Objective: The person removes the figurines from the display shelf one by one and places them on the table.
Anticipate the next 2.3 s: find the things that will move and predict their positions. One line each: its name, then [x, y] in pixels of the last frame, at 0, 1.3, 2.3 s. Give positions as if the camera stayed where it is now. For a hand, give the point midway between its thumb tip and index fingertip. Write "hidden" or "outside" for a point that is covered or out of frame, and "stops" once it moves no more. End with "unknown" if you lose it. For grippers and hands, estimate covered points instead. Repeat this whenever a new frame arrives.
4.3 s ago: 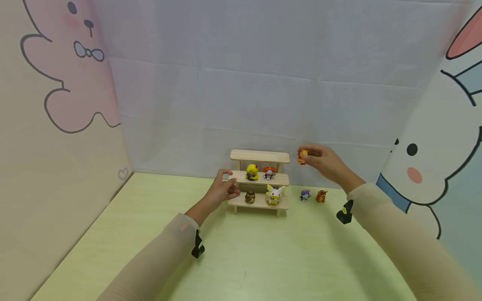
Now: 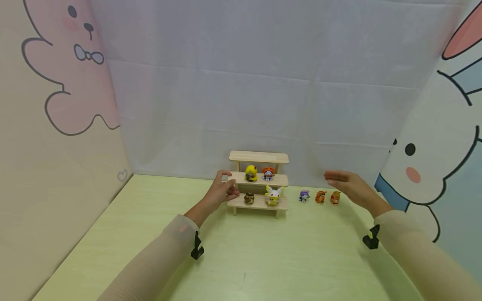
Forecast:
right hand: [326, 177] [289, 173] [272, 171]

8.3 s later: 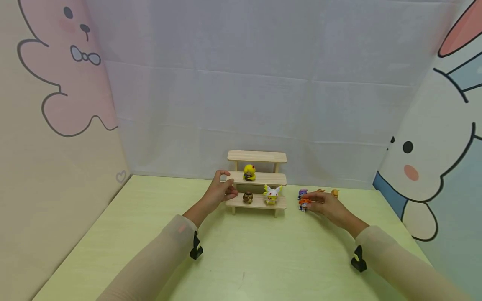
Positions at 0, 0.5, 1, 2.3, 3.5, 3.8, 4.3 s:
right hand: [303, 201] [305, 199] [308, 191] [283, 174] [256, 171] [254, 170] [250, 168]

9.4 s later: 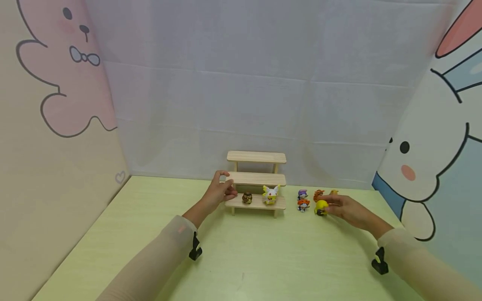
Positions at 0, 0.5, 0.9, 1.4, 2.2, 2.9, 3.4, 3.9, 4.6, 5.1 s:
white and yellow long-eared figurine: [270, 196] [270, 196] [270, 196] [270, 196] [270, 196] [270, 196] [270, 195] [270, 195] [279, 195] [292, 193]
right hand: [320, 203] [321, 202] [323, 197] [313, 185] [289, 186] [280, 189] [271, 192] [268, 194] [276, 194] [287, 191]

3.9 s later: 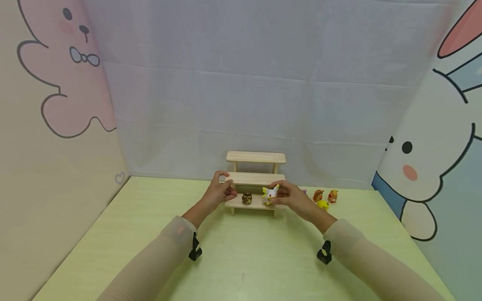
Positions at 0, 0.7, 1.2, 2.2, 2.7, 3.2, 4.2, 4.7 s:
white and yellow long-eared figurine: [270, 196] [279, 195] [292, 193] [324, 193] [337, 195] [342, 202] [340, 206] [340, 207]
right hand: [268, 194] [277, 194] [288, 191] [323, 190] [336, 193] [339, 200] [337, 204] [341, 202]

